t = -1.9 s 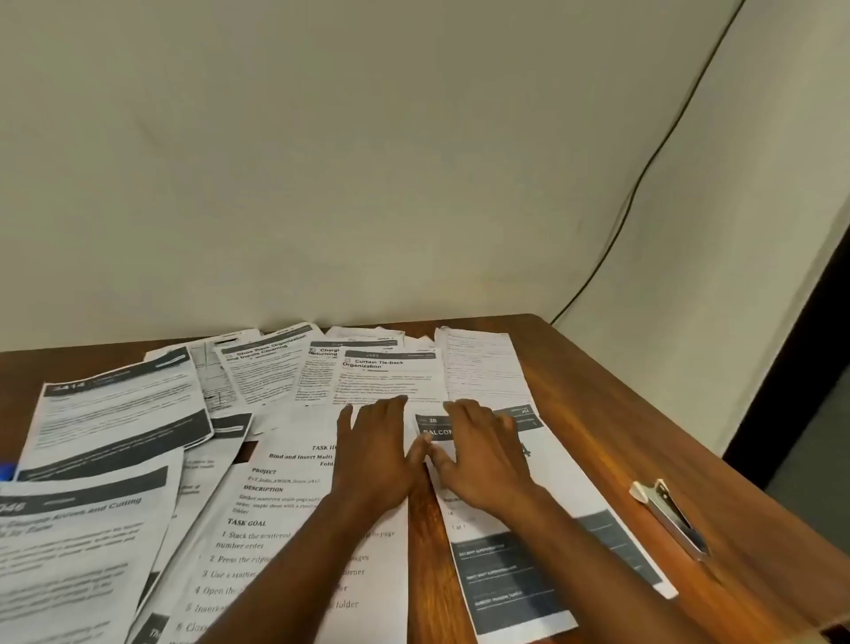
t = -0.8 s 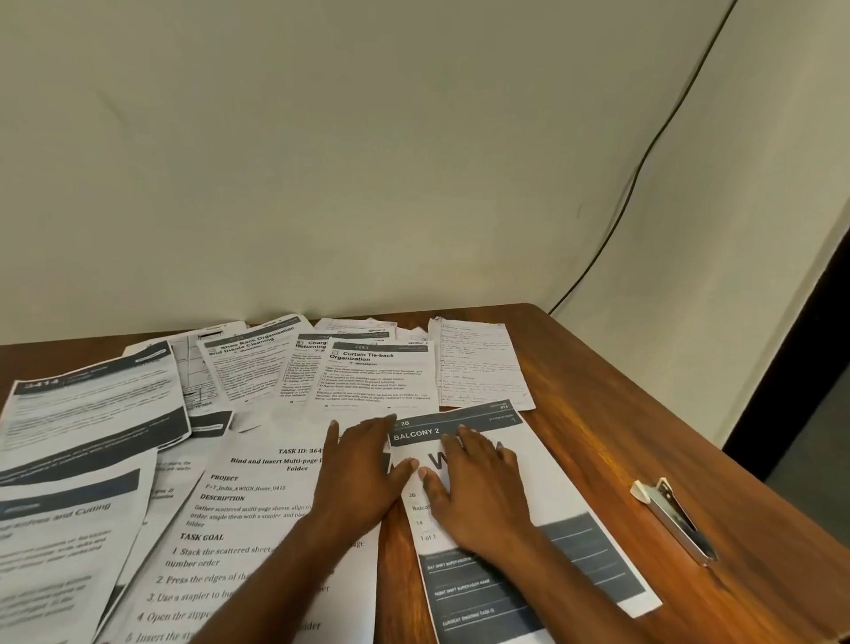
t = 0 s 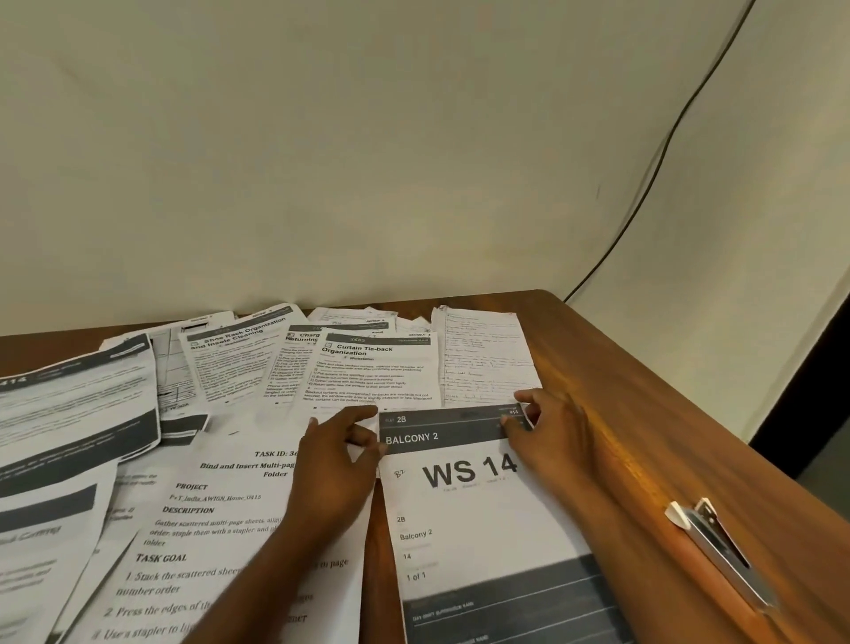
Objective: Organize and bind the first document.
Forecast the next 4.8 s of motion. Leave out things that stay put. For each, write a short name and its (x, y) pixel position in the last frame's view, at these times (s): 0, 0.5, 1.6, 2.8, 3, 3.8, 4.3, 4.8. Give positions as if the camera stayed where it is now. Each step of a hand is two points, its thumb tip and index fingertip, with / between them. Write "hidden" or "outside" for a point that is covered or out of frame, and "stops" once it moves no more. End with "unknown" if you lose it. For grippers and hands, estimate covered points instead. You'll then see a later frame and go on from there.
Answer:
WS 14 cover sheet: (487, 528) (487, 515) (454, 523) (302, 490) (266, 514) (226, 598) (250, 574) (258, 537)
Curtain Tie-back Organization sheet: (372, 386) (372, 386) (372, 386) (372, 386) (372, 386) (372, 386) (373, 393) (380, 409)
left hand: (380, 438)/(377, 410) (366, 430)/(379, 434) (347, 413)/(358, 409) (233, 402)/(240, 383) (211, 425)/(221, 408) (222, 466)/(225, 451) (224, 468)/(224, 448) (225, 462)/(226, 437)
right hand: (503, 419)/(514, 393) (524, 394)/(523, 386) (488, 401)/(486, 392) (354, 359)/(356, 355) (337, 383)/(337, 376) (312, 472)/(321, 454) (398, 397)/(432, 389) (402, 437)/(438, 396)

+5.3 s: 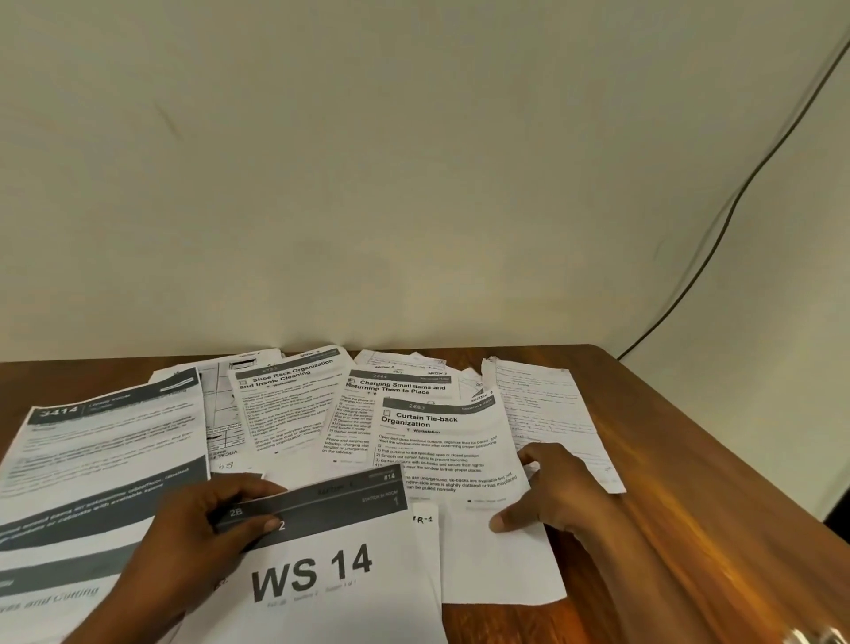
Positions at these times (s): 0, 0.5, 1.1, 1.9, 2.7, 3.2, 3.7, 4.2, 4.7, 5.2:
WS 14 cover sheet: (323, 621) (324, 629) (325, 615) (319, 642) (338, 593) (350, 526) (347, 520) (347, 531) (353, 538) (355, 525)
Curtain Tie-back Organization sheet: (454, 481) (467, 492) (472, 477) (534, 405) (457, 465) (445, 487) (446, 485) (444, 487) (450, 477) hidden
left hand: (281, 529)/(284, 495) (281, 522)/(285, 492) (280, 528)/(286, 487) (274, 508)/(280, 491) (282, 426)/(288, 414) (290, 398)/(292, 386) (295, 397)/(297, 389) (301, 409)/(288, 382) (302, 420)/(259, 390) (298, 422)/(291, 411)
right hand: (489, 524)/(510, 460) (481, 458)/(507, 440) (530, 434)/(521, 434) (608, 359)/(605, 355) (474, 412)/(465, 403) (429, 435)/(423, 427) (422, 435)/(413, 432) (427, 435)/(414, 431) (431, 433)/(419, 427) (424, 440)/(417, 435)

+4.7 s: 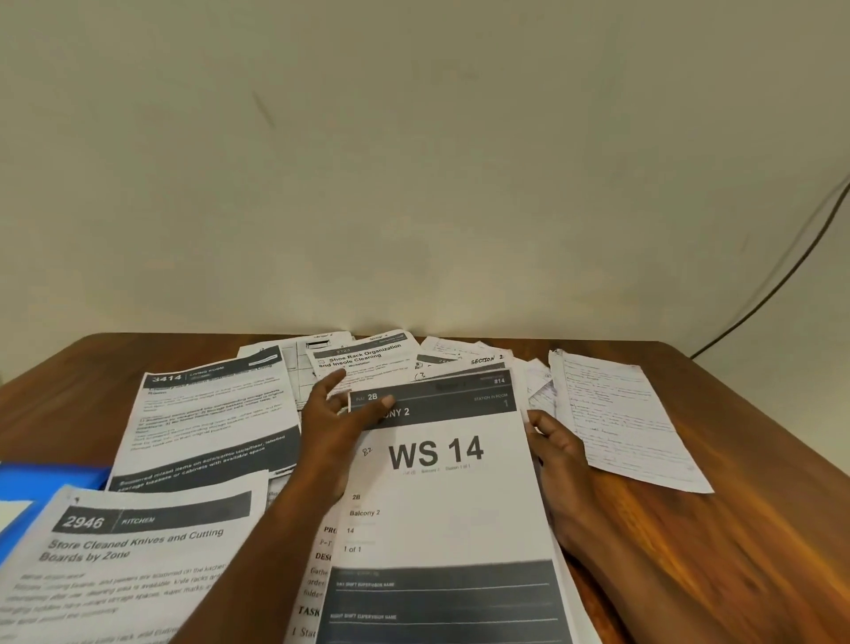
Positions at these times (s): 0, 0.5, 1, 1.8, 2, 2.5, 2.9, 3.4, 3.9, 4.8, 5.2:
WS 14 cover sheet: (442, 514) (443, 502) (449, 494) (443, 494) stops
Charging Small Items sheet: (433, 363) (433, 363) (433, 363) (433, 363) (433, 363) (433, 363) (433, 363) (541, 438) (578, 475) (571, 481) (575, 483)
left hand: (392, 400)/(347, 369) (388, 402)/(379, 391) (396, 409)/(386, 393) (403, 409)/(378, 383) (406, 393)/(366, 339) (414, 414)/(391, 389) (414, 425)/(392, 391) (412, 427)/(391, 394) (409, 420)/(390, 394) (415, 421)/(391, 392) (399, 418)/(391, 389)
right hand: (519, 420)/(505, 414) (509, 426)/(502, 421) (511, 424)/(505, 419) (513, 423)/(501, 434) (513, 422)/(501, 431) (517, 418)/(503, 425) (496, 413)/(530, 401) (541, 452)/(559, 418) (626, 530)/(597, 482) (572, 388)/(565, 389) (572, 390)/(565, 388)

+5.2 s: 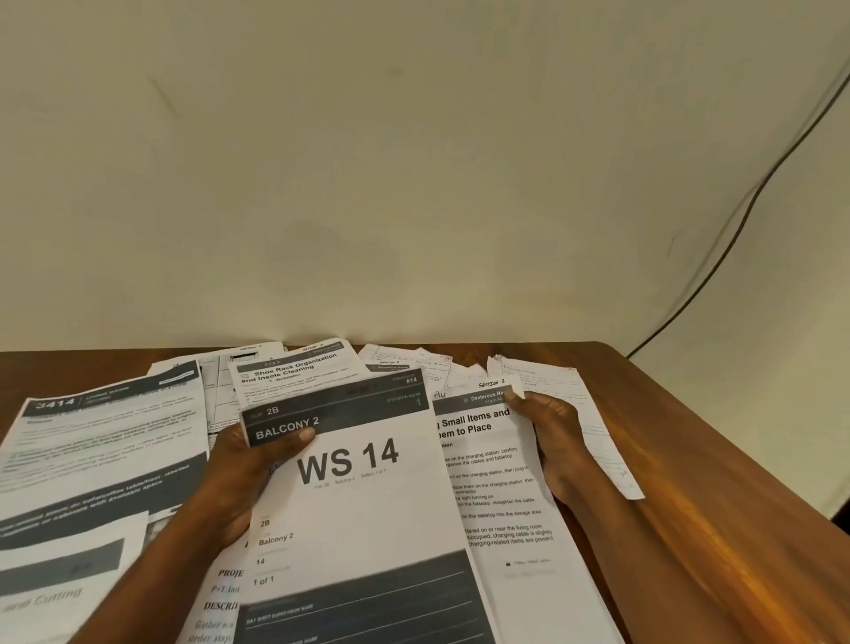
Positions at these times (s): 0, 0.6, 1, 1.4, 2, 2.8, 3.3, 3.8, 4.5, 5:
WS 14 cover sheet: (356, 518) (357, 527) (358, 527) (357, 532) (370, 523) (411, 509) (435, 500) (415, 498) (403, 459) (408, 457)
Charging Small Items sheet: (494, 502) (484, 472) (476, 443) (472, 473) (468, 470) (537, 436) (545, 330) (527, 429) (476, 342) hidden
left hand: (312, 439)/(308, 407) (314, 443)/(309, 411) (310, 443)/(309, 409) (312, 443)/(311, 407) (325, 427)/(320, 400) (353, 405)/(359, 373) (358, 391)/(363, 363) (354, 400)/(353, 375) (332, 370)/(317, 361) (342, 368)/(315, 343)
right hand: (502, 399)/(496, 397) (492, 359)/(488, 352) (518, 334)/(514, 327) (478, 363)/(478, 356) (463, 352)/(458, 343) (519, 312)/(512, 306) (618, 259)/(630, 269) (488, 334)/(483, 324) (466, 326)/(447, 335) (435, 381)/(436, 357)

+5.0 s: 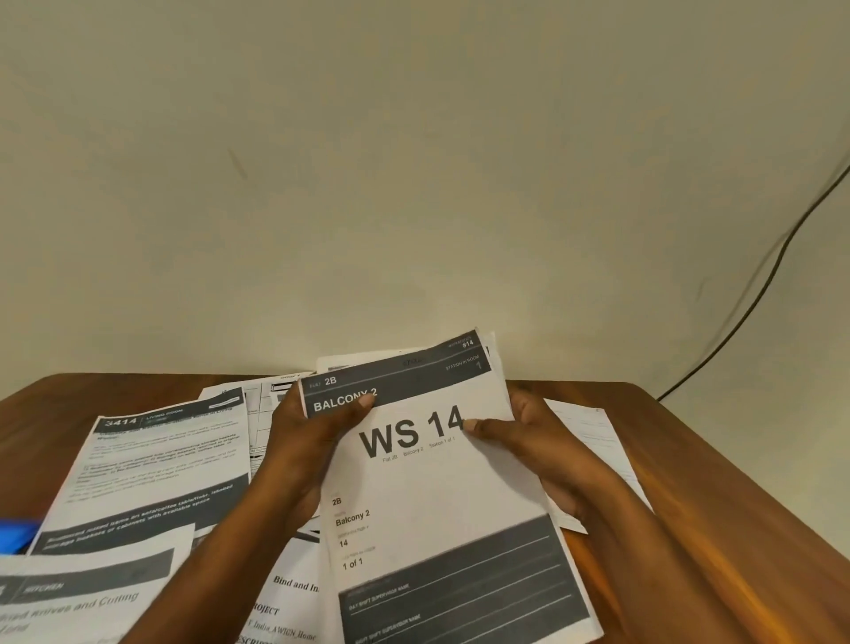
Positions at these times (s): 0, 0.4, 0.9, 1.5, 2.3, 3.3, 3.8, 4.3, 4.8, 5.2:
WS 14 cover sheet: (436, 489) (446, 464) (438, 457) (436, 440) (424, 428) (370, 515) (360, 513) (343, 513) (315, 516) (322, 530)
Shoe Rack Organization sheet: (303, 407) (303, 407) (303, 407) (303, 407) (303, 407) (303, 407) (303, 407) (383, 391) (418, 464) (427, 471)
left hand: (379, 401)/(354, 377) (385, 413)/(392, 401) (383, 416)/(382, 402) (395, 428)/(393, 406) (386, 427)/(383, 404) (340, 461)/(336, 448) (330, 464)/(326, 450) (311, 467)/(312, 450) (283, 472)/(282, 455) (297, 488)/(292, 468)
right hand: (462, 417)/(463, 394) (476, 418)/(481, 392) (468, 418)/(477, 390) (469, 398)/(491, 385) (490, 389)/(487, 381) (470, 445)/(462, 451) (447, 512)/(465, 513) (426, 508)/(431, 482) (456, 504)/(466, 491) (441, 522)/(439, 485)

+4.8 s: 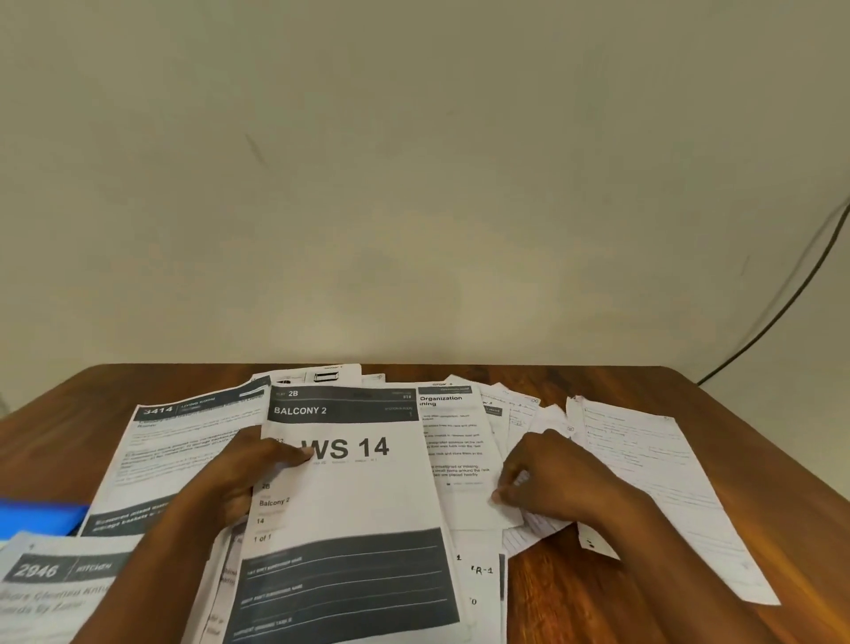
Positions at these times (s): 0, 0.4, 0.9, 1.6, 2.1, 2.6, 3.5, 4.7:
WS 14 cover sheet: (347, 502) (353, 516) (353, 516) (356, 519) (365, 524) (370, 524) (370, 524) (402, 514)
Shoe Rack Organization sheet: (449, 451) (459, 459) (470, 468) (491, 477) (492, 478) (495, 478) (502, 458) (528, 432)
left hand: (313, 459)/(312, 442) (328, 474)/(322, 455) (327, 476)/(324, 455) (331, 475)/(327, 454) (341, 477)/(337, 456) (345, 477)/(340, 455) (346, 477)/(340, 455) (371, 466)/(372, 441)
right hand: (488, 491)/(497, 479) (473, 510)/(469, 472) (466, 493)/(473, 440) (506, 514)/(502, 468) (500, 477)/(541, 426) (518, 465)/(529, 430) (530, 444)/(529, 436) (566, 405)/(564, 389)

